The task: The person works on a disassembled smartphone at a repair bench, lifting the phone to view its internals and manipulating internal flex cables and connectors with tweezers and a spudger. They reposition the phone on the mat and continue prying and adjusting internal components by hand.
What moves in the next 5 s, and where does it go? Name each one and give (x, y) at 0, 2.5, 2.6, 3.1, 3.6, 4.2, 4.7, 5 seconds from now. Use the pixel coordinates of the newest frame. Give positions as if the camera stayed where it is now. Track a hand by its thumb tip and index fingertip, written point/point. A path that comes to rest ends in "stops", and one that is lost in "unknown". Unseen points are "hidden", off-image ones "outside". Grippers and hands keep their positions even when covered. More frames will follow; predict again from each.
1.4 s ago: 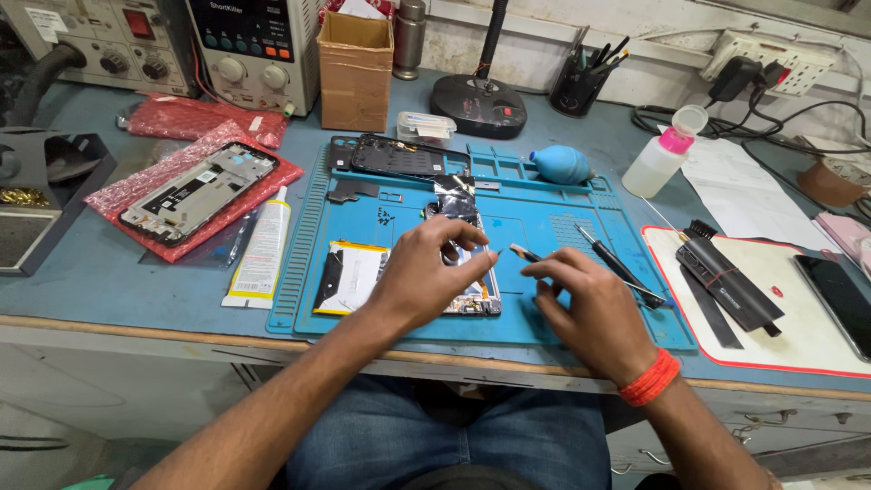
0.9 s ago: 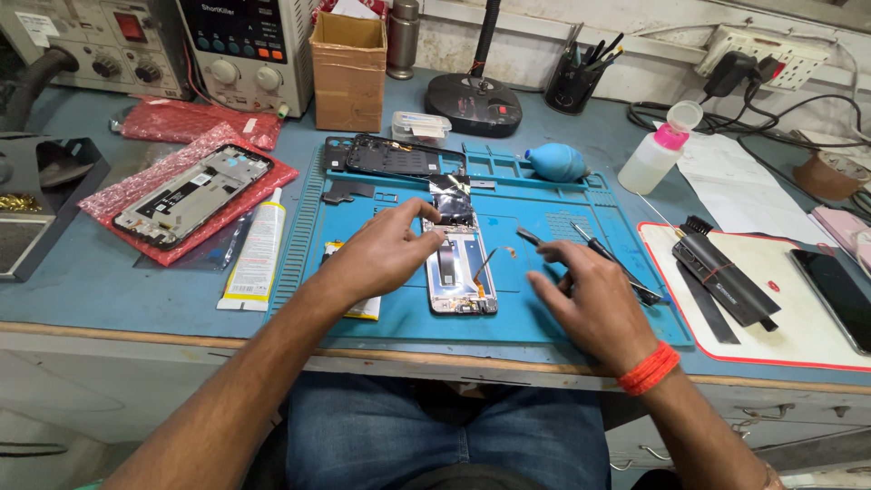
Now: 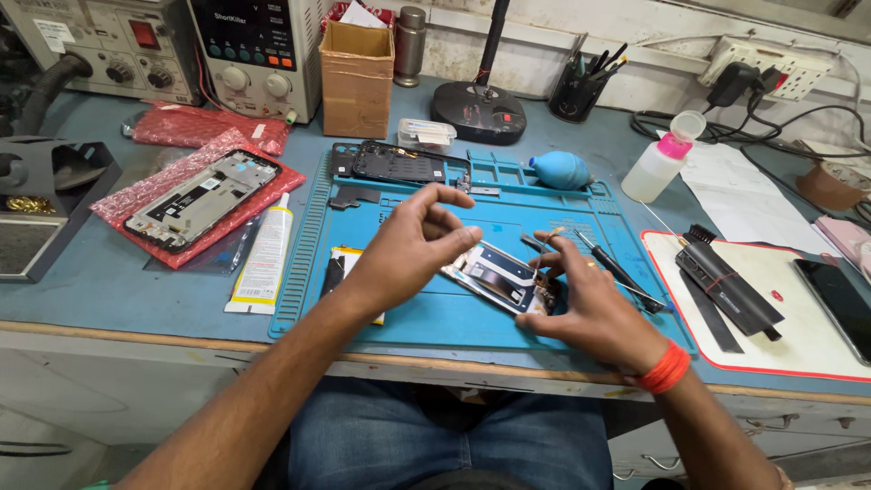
opened smartphone chassis: (483, 269) (504, 287) (503, 284) (494, 289) (492, 294) (479, 299) stops
orange flex cable: (544, 255) (544, 255) (544, 255) (544, 255) (524, 244) (513, 261) (513, 264) (509, 268)
left hand: (478, 234)/(471, 210) (503, 291)/(489, 230) (499, 274)/(483, 228) (457, 315)/(475, 219) (480, 286)/(481, 235) (493, 265)/(493, 254) (483, 265)/(489, 258) (484, 264)/(488, 256)

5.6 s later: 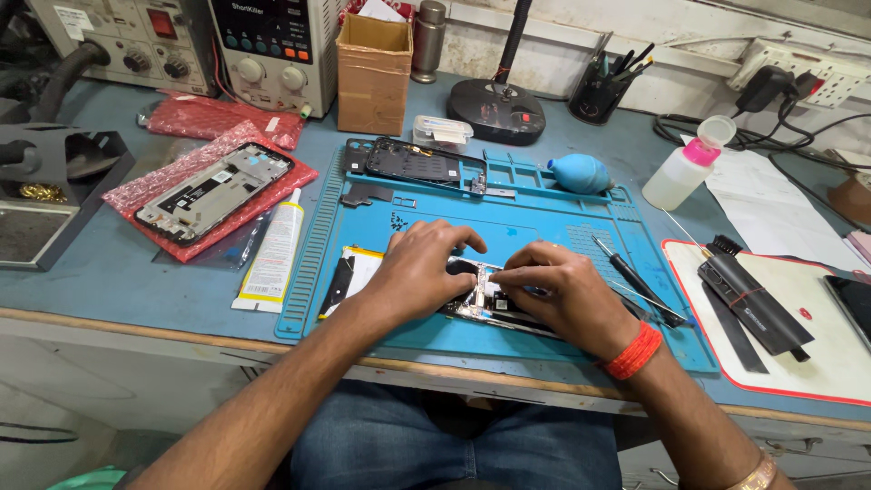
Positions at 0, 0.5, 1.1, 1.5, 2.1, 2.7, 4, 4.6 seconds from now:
black spudger: (627, 299) (627, 299) (627, 299) (627, 299) (627, 299) (627, 299) (604, 289) (610, 240)
left hand: (473, 283)/(478, 251) (474, 284)/(481, 251) (474, 284)/(483, 251) (475, 283)/(483, 250) (475, 281)/(481, 250) (475, 280)/(478, 247) (452, 332)/(484, 263) (471, 278)/(462, 256)
right hand: (510, 297)/(493, 280) (503, 299)/(485, 283) (502, 301)/(481, 286) (505, 297)/(481, 289) (528, 281)/(510, 264) (532, 307)/(522, 290) (593, 293)/(602, 289) (576, 248)/(574, 244)

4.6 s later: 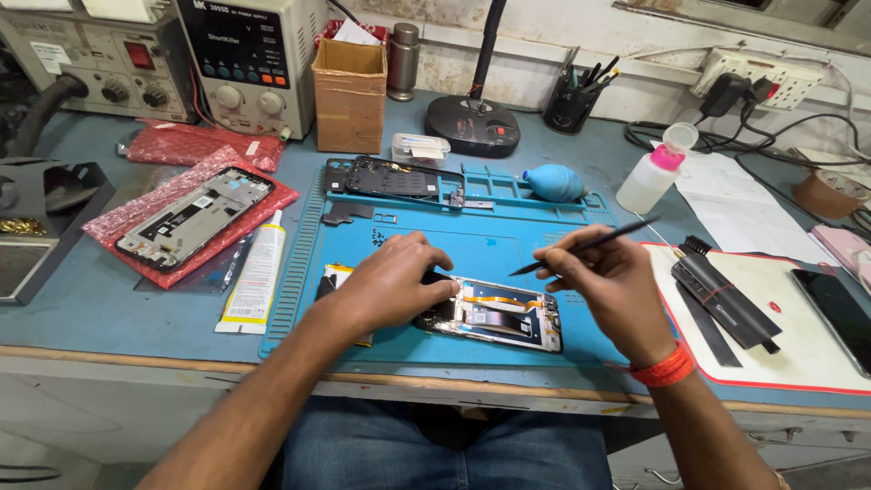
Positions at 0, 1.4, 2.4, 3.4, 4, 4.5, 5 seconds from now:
black spudger: (585, 245) (537, 270) (566, 258) (555, 259) (541, 261) (543, 261) (556, 259)
left hand: (455, 289)/(446, 267) (466, 293)/(451, 275) (468, 294)/(453, 268) (466, 292)/(465, 270) stops
right hand: (554, 255)/(552, 251) (512, 284)/(512, 276) (550, 282)/(547, 248) (543, 279)/(541, 252) (516, 280)/(526, 259) (517, 281)/(532, 259) (530, 283)/(542, 261)

